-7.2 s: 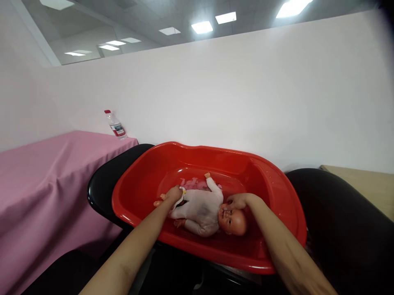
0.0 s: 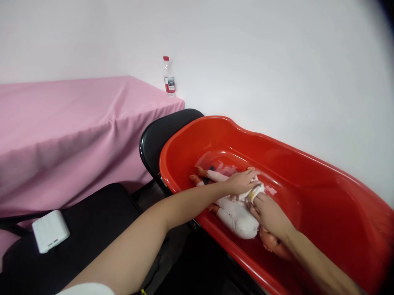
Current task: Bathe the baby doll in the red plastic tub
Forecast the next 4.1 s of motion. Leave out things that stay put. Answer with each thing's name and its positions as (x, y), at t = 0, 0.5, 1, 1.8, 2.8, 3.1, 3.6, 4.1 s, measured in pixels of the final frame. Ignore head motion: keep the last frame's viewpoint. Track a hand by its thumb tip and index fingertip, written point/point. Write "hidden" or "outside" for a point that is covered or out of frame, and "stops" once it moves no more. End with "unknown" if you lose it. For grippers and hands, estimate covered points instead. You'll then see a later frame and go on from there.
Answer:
baby doll in white: (239, 211) (239, 211) (242, 202) (243, 183) (245, 173) (245, 171) stops
white patterned washcloth: (252, 193) (244, 228) (251, 225) (264, 219) (252, 200) (253, 199) (246, 193) (249, 191)
left hand: (258, 182)/(260, 175) (252, 189)/(256, 180) (232, 230)/(242, 218) (247, 213)/(258, 205) (241, 183)/(250, 179) (236, 175)/(244, 172) (239, 170)/(243, 170) (238, 172)/(242, 170)
right hand: (248, 205)/(246, 208) (260, 237)/(258, 243) unknown

